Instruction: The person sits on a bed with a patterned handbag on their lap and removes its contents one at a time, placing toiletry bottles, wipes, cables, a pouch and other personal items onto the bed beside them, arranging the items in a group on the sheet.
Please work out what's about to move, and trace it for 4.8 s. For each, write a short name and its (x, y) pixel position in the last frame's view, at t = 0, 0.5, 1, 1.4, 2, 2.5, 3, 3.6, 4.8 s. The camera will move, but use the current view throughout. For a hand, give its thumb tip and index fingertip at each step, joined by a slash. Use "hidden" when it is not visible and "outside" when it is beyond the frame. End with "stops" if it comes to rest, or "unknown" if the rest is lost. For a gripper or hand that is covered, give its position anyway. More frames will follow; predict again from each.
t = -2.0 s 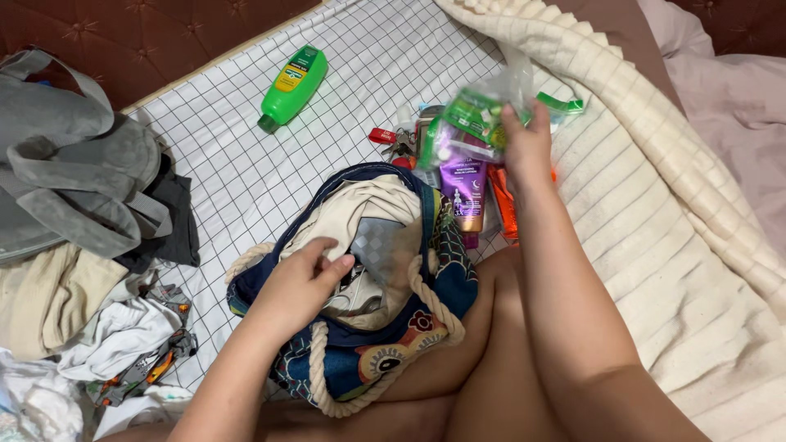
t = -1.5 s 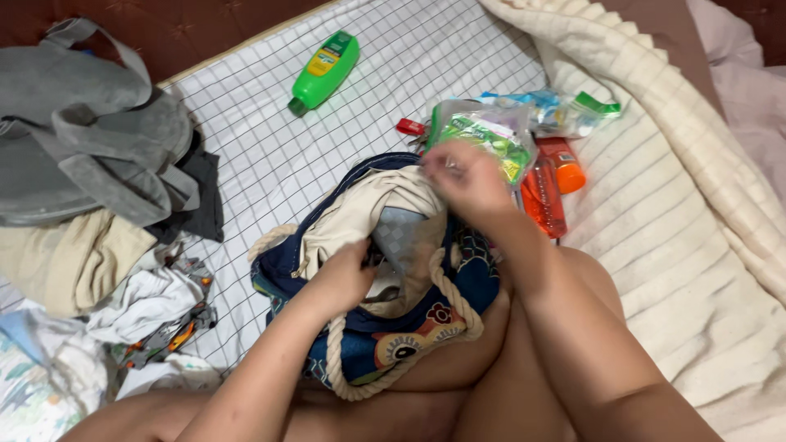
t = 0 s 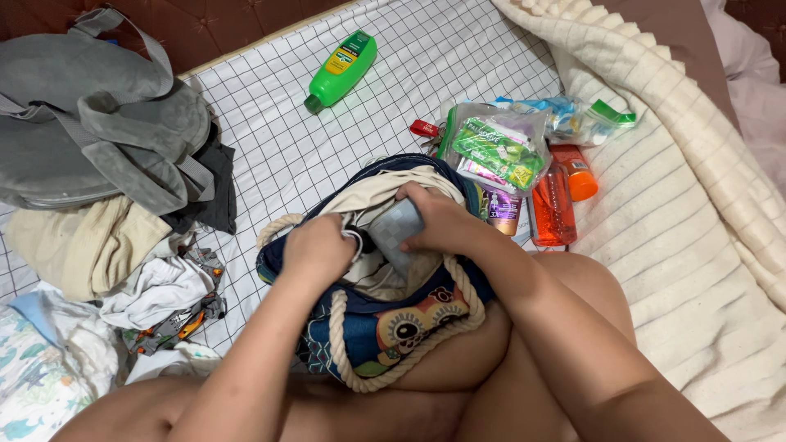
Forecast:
black chargers with white cables: (354, 246) (285, 206) (82, 136) (230, 153) (299, 185) (283, 201) stops
gray-blue checkered wallet: (397, 233) (392, 274) (395, 285) (394, 290) (393, 292) (397, 257) (415, 157) (366, 126) (366, 126)
small dark red cosmetic bottle: hidden hidden hidden hidden hidden hidden (417, 262) (417, 262) (417, 149)
left hand: (349, 241)/(339, 234) (258, 194)/(272, 192) (21, 168)/(41, 141) (210, 168)/(209, 154) (337, 227)/(339, 219) (364, 229)/(342, 239) (374, 207)/(346, 151) (409, 291)/(406, 280) (423, 340)/(415, 306)
right hand: (404, 250)/(399, 197) (405, 265)/(405, 239) (409, 270)/(401, 252) (413, 274)/(367, 277) (412, 298)/(390, 266) (414, 242)/(402, 218) (466, 124)/(444, 123) (409, 227)/(406, 218) (443, 162)/(439, 139)

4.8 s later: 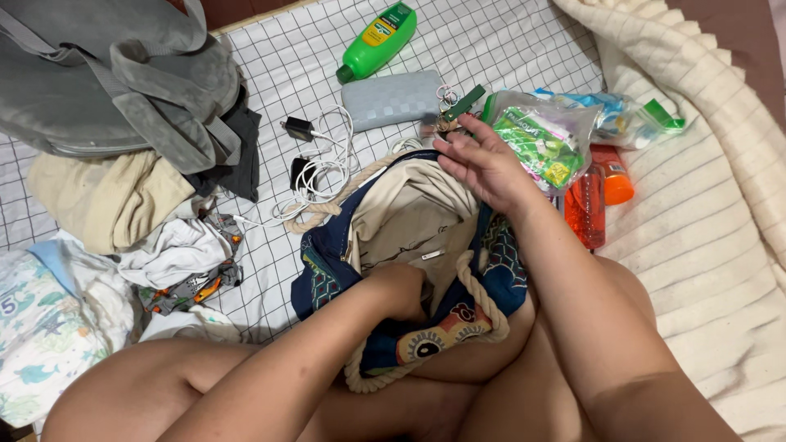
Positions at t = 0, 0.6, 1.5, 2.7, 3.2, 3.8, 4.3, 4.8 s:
blue owl-patterned handbag with rope handles: (411, 270) (411, 270) (411, 270) (411, 270) (411, 270) (396, 258) (393, 265) (384, 273)
small dark red cosmetic bottle: (437, 126) (409, 128) (409, 128) (409, 128) hidden hidden hidden hidden
blue-handled scissors: hidden (388, 250) (337, 180) (347, 178) (376, 146) (374, 138) stops
gray slotted soap case: hidden (396, 230) (343, 155) (349, 150) (350, 152) (334, 146) stops
small pink tube: hidden hidden hidden (438, 127) (412, 134) stops
small blue toothbrush: hidden hidden hidden hidden hidden hidden (443, 155) (448, 115)
left hand: (420, 322)/(415, 288) (405, 247)/(393, 219) (342, 170)/(330, 151) (365, 191)/(360, 184) (354, 149)/(356, 137) (378, 301)/(376, 288) (367, 318)/(364, 298) (357, 335)/(359, 316)
right hand: (461, 145)/(460, 120) (435, 250)/(434, 241) (439, 306)/(439, 295) (470, 124)/(453, 120) (437, 266)/(429, 256) (402, 307)/(396, 303) (447, 152)/(443, 145) (408, 216)/(403, 207)

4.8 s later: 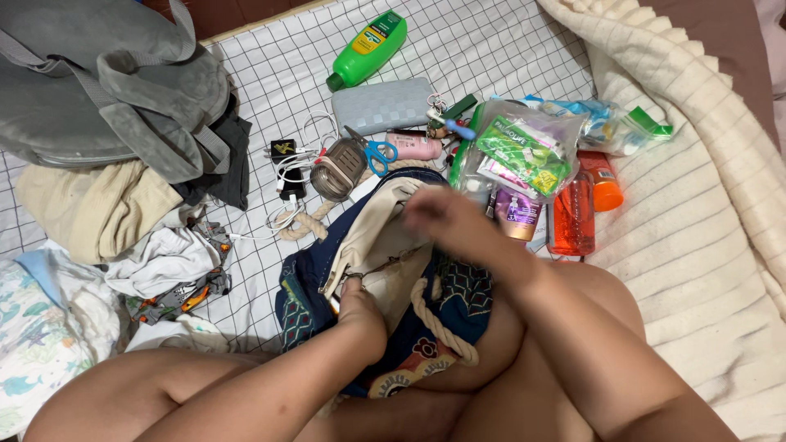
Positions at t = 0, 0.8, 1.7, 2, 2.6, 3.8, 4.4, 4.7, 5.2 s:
blue owl-patterned handbag with rope handles: (387, 282) (383, 283) (383, 283) (392, 279) (356, 273) (373, 267) (359, 247) (364, 243) (359, 256)
clear zip bag of green sachets: (522, 150) (522, 150) (522, 150) (522, 150) (522, 150) (522, 150) (522, 150) (522, 150) (517, 119)
small blue toothbrush: (452, 125) (441, 143) stops
white and orange OFF lotion bottle: hidden (366, 274) (338, 171) (357, 173) (357, 173) (357, 173) hidden hidden hidden
pink lip gloss with white cap: hidden hidden hidden (436, 143) (418, 114) stops
left hand: (359, 344)/(362, 324) (345, 302)/(357, 275) (359, 184)/(365, 183) (370, 278)/(367, 279) (309, 279)/(305, 265) (370, 224)/(359, 207) (362, 269)/(348, 208) (378, 291)/(396, 261) (381, 266)/(372, 235)
right hand: (411, 225)/(407, 216) (371, 303)/(378, 274) (376, 297)/(365, 279) (434, 189)/(430, 152) (434, 262)/(435, 256) (407, 228)/(422, 206) (401, 232)/(398, 211) (548, 126)/(593, 112) (528, 125)/(542, 104)

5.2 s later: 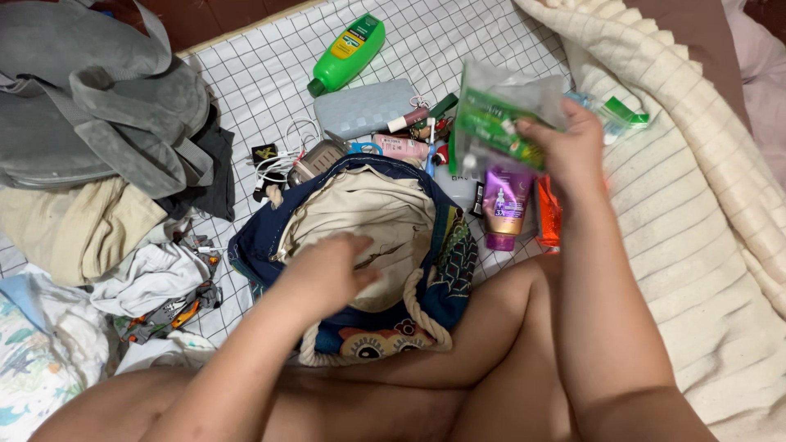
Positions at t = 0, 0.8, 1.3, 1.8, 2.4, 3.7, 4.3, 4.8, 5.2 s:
blue owl-patterned handbag with rope handles: (359, 260) (359, 260) (359, 260) (359, 260) (359, 260) (374, 263) (377, 257) (384, 251) (357, 257)
clear zip bag of green sachets: (506, 123) (365, 275) (379, 258) (387, 258) hidden hidden hidden hidden hidden
clear zip bag of blue packets: (608, 115) (557, 116) (566, 112) (554, 71) (372, 230) (389, 238) (398, 239) (385, 240) (385, 240)
purple lotion tube: (505, 206) (505, 206) (505, 206) (505, 206) (505, 206) (505, 206) (505, 184) (495, 148) (490, 179)
left hand: (380, 274)/(369, 243) (368, 244)/(356, 228) (362, 282)/(350, 280) (358, 247)/(346, 250) (373, 233)/(355, 204) (400, 253)/(388, 225) (405, 261)/(378, 241) (337, 248)/(333, 232) (364, 318)/(359, 311)
right hand: (517, 125)/(529, 104) (575, 132)/(608, 89) (609, 108)/(612, 97) (634, 95)/(625, 75) (424, 204)/(423, 193) (475, 231)/(437, 157) (502, 162)/(520, 149) (467, 171)/(529, 100) (437, 242)/(449, 162)

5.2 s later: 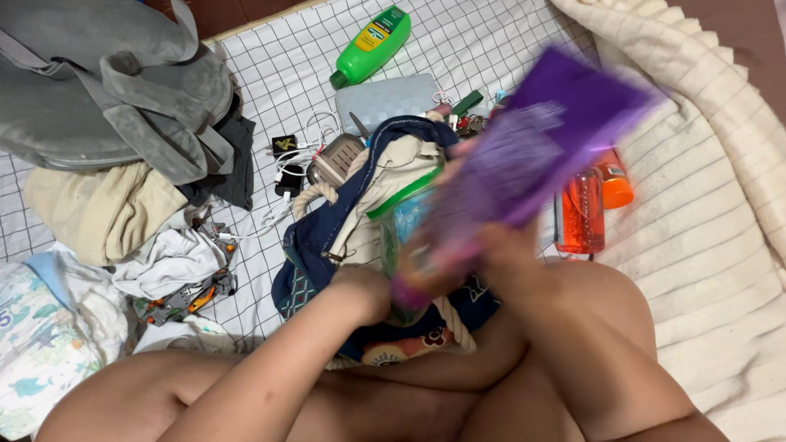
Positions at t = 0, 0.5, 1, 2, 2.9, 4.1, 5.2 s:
blue owl-patterned handbag with rope handles: (375, 246) (376, 248) (386, 247) (394, 250) (399, 255) (393, 259) (380, 247)
purple lotion tube: (522, 172) (392, 227) (378, 229) (390, 241) stops
red mist bottle with black cap: (580, 211) (580, 211) (580, 211) (523, 162) (332, 234) stops
orange tube: (613, 179) (613, 179) (613, 179) (613, 179) (613, 179) (415, 253) (369, 199)
left hand: (379, 306)/(375, 299) (346, 307)/(329, 273) (394, 281)/(355, 229) (350, 246)/(355, 241) (326, 249)/(330, 241) (328, 247)/(340, 242) (365, 237)/(355, 232)
right hand: (462, 234)/(477, 154) (382, 245)/(373, 226) (479, 171)/(475, 174) (546, 190)/(560, 101) (515, 162)/(514, 146) (445, 232)/(430, 207) (496, 119)/(546, 101)

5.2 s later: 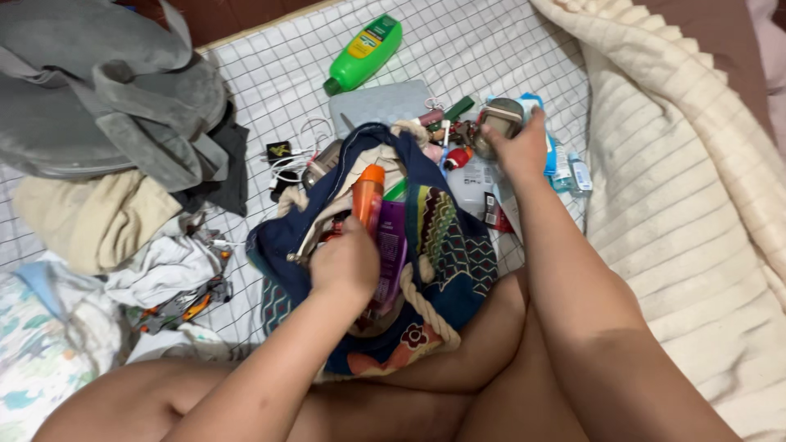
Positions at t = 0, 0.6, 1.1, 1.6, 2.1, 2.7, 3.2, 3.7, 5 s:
blue owl-patterned handbag with rope handles: (375, 258) (375, 258) (380, 265) (391, 265) (390, 264) (392, 265) (378, 272) (370, 261) (370, 261)
orange tube: (366, 209) (366, 251) (366, 251) (366, 251) (366, 251) (366, 251) hidden hidden hidden
gray translucent oval case: (499, 126) (493, 139) (376, 245) (340, 290) hidden hidden hidden (311, 248) (311, 248)
blue wet wipes pack: (536, 123) (536, 123) (536, 123) (536, 123) (525, 137) (519, 117) (349, 248) (365, 263) (365, 251)
keys with red fob: (459, 147) (459, 147) (459, 147) (459, 147) (459, 147) (459, 147) (459, 147) (459, 147) (473, 126)
left hand: (361, 246)/(351, 241) (355, 267)/(349, 259) (316, 241)/(320, 230) (315, 257)/(322, 240) (320, 266)/(319, 219) (329, 266)/(326, 227) (307, 250)/(317, 235) (397, 262)/(373, 192) (392, 262)/(390, 209)
right hand: (489, 127)/(537, 109) (482, 143)/(519, 113) (385, 260)/(366, 201) (334, 325)/(321, 269) (534, 146)/(564, 140) (524, 134)/(557, 122) (399, 243)/(377, 241) (410, 240)/(391, 190) (462, 122)/(470, 110)

